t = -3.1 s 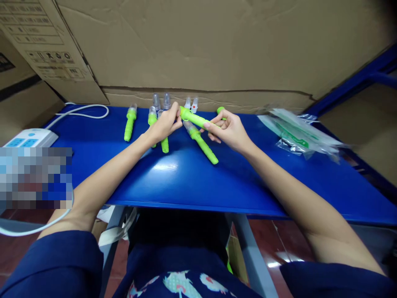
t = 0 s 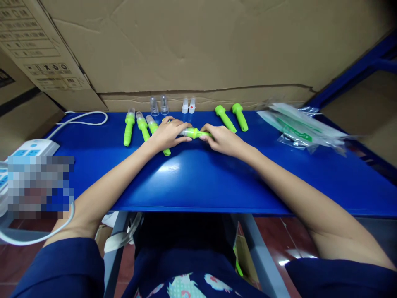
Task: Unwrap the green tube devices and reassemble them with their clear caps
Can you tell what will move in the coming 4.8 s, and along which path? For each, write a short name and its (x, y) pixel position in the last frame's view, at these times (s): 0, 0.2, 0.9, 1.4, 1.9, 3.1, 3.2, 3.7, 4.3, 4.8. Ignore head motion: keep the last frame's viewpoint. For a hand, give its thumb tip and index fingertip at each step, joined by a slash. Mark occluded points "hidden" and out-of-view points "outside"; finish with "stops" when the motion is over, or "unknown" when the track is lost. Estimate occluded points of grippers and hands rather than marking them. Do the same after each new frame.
green tube handle: (202, 134) (204, 129) (211, 116) (239, 93) (236, 99) (230, 104) (229, 104) (223, 108) (209, 120) (202, 126)
clear plastic cap: (185, 132) (186, 129) (183, 126) (176, 115) (185, 105) (166, 105) (170, 105) (174, 106) stops
yellow ring: hidden hidden (190, 123) (215, 96) (212, 104) (207, 111) (207, 112) (201, 114) (192, 124) (183, 124)
left hand: (190, 140)/(191, 128) (192, 134)/(189, 128) (189, 120)/(178, 134) (180, 113)/(178, 110) (188, 111)/(188, 101) (169, 109)/(166, 98) (172, 110)/(169, 100) (193, 112)/(191, 107) (195, 127)/(195, 126) (182, 128)/(187, 125)
right hand: (202, 137)/(200, 134) (203, 132)/(199, 130) (220, 107)/(220, 112) (251, 83)/(251, 91) (246, 90)/(242, 96) (237, 96)/(238, 100) (236, 97)/(238, 101) (230, 102)/(230, 107) (219, 109)/(220, 114) (205, 127)/(213, 127)

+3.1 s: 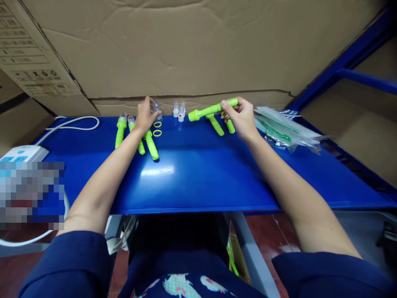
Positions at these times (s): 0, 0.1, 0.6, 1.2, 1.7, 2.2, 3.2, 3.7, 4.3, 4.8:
green tube handle: (213, 109) (212, 109) (207, 114) (195, 124) (188, 131) (184, 130) (210, 105) (225, 117) (225, 118) (227, 125)
clear plastic cap: (157, 109) (161, 110) (165, 110) stops
clear plastic cap: (141, 124) (141, 124) (141, 124) (141, 124) (141, 124) (141, 124) hidden hidden (144, 126) (146, 132)
yellow ring: (195, 115) (195, 116) (189, 118) (182, 128) (173, 128) (169, 122) (168, 120) (167, 131) stops
left hand: (161, 114)/(157, 103) (164, 114)/(161, 105) (183, 116)/(181, 112) (185, 131)/(185, 129) (172, 132)/(178, 128) (168, 126)/(168, 126) (165, 123)/(164, 125) (161, 124)/(161, 128) (149, 125)/(146, 122) (147, 116)/(148, 124)
right hand: (220, 102)/(224, 105) (219, 103)/(223, 106) (214, 107)/(217, 111) (205, 113)/(207, 118) (192, 131)/(201, 130) (184, 137)/(198, 132) (221, 108)/(229, 112) (224, 122)/(229, 115) (222, 130)/(223, 124) (175, 153)/(174, 147)

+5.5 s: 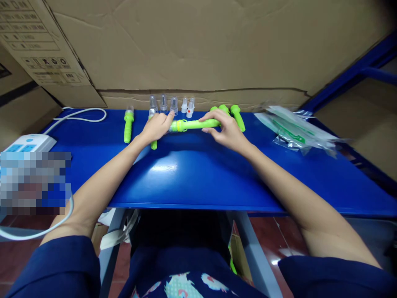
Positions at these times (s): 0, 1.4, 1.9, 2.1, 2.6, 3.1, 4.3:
green tube handle: (197, 125) (215, 108) (221, 104) (237, 95) (229, 100) (229, 101) (224, 106)
clear plastic cap: (172, 127) (174, 124) (171, 126) (168, 116) hidden hidden (158, 108)
small white light insert: hidden (185, 119) (186, 114) (181, 108) (184, 109) stops
yellow ring: (179, 126) (192, 116) (202, 108) (217, 96) (208, 104) (207, 106) (204, 111)
left hand: (175, 111)/(168, 131) (178, 118)/(178, 125) (177, 116)/(179, 119) (171, 111)/(173, 114) (184, 111)/(177, 106) (183, 102)/(173, 94) (164, 112)/(153, 91)
right hand: (198, 127)/(199, 123) (225, 109)/(225, 100) (233, 104)/(232, 96) (250, 92)/(246, 90) (239, 100)/(238, 93) (239, 102)/(235, 93) (227, 105)/(229, 98)

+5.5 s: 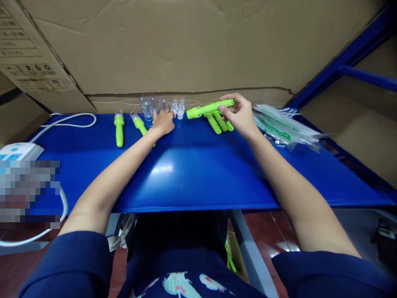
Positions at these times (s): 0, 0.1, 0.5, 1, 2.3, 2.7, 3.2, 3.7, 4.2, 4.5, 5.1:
green tube handle: (210, 108) (208, 109) (197, 120) (193, 125) (188, 136) (186, 132) (184, 131) (188, 131) (208, 118) (202, 120) (200, 119)
green tube handle: (143, 130) (143, 130) (143, 130) (143, 130) (143, 130) (143, 130) (143, 130) (143, 130) (143, 130) (143, 130) (143, 138)
clear plastic cap: (134, 116) (134, 116) (134, 116) (134, 116) (134, 116) (134, 116) (134, 116) (134, 116) (134, 116) (131, 120) (126, 126)
yellow ring: (194, 113) (192, 113) (184, 123) (180, 127) (172, 129) (169, 125) (167, 121) (170, 124) (167, 128) stops
left hand: (173, 118)/(176, 118) (180, 111)/(182, 116) (188, 127)/(182, 129) (185, 131)/(174, 134) (171, 134)/(175, 127) (169, 130)/(171, 123) (165, 125)/(164, 125) (166, 125)/(164, 126) (164, 126)/(162, 131) (149, 120)/(152, 119) (135, 133)/(144, 128)
right hand: (215, 107)/(218, 100) (214, 107)/(216, 102) (206, 111)/(211, 115) (201, 115)/(209, 120) (186, 143)/(191, 144) (185, 140)/(192, 145) (184, 139)/(187, 145) (196, 139)/(191, 136) (210, 118)/(214, 125) (196, 130)/(202, 121) (198, 126)/(201, 120)

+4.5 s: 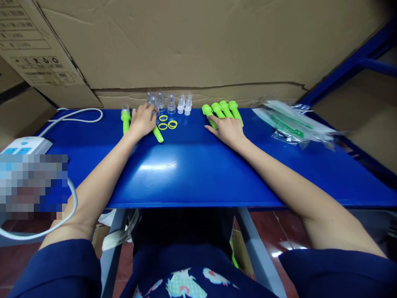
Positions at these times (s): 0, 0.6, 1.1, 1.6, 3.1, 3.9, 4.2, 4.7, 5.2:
green tube handle: (157, 133) (155, 132) (179, 134) (196, 125) (216, 107) (215, 107) (214, 108) (214, 109) (212, 110)
clear plastic cap: (142, 113) (137, 120) (154, 130) (167, 131) (176, 104) (161, 98) (161, 99) stops
left hand: (156, 116)/(159, 115) (141, 129)/(150, 124) (162, 139)/(169, 131) (183, 128)/(172, 139) (179, 113)/(176, 100) (172, 105)/(164, 96) (170, 106)/(162, 94) (167, 119)/(161, 96) (163, 114)/(159, 100)
right hand: (204, 126)/(209, 117) (206, 122)/(208, 116) (196, 127)/(195, 144) (202, 124)/(200, 120) (223, 105)/(221, 106) (221, 105)/(221, 106) (220, 105)/(221, 107) (219, 106)/(220, 107) (217, 108)/(217, 109)

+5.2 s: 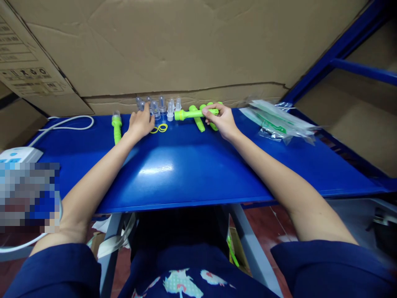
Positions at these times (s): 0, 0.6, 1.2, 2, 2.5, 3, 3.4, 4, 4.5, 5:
green tube handle: (197, 113) (196, 115) (194, 116) (192, 118) (188, 125) (186, 126) (184, 131) (178, 133) (178, 128) (182, 125)
left hand: (153, 119)/(149, 105) (147, 116)/(150, 113) (152, 128)/(156, 122) (164, 129)/(162, 120) (177, 133)/(176, 132) (171, 132)/(172, 132) (166, 131)/(170, 122) (163, 129)/(159, 132) (156, 126)/(154, 130) (160, 127)/(159, 132)
right hand: (201, 111)/(204, 111) (199, 111)/(203, 112) (196, 112)/(202, 113) (194, 115)/(199, 115) (193, 116)/(196, 121) (189, 118)/(194, 125) (180, 133)/(180, 132) (177, 139)/(174, 131) (179, 131)/(174, 127) (186, 127)/(180, 126)

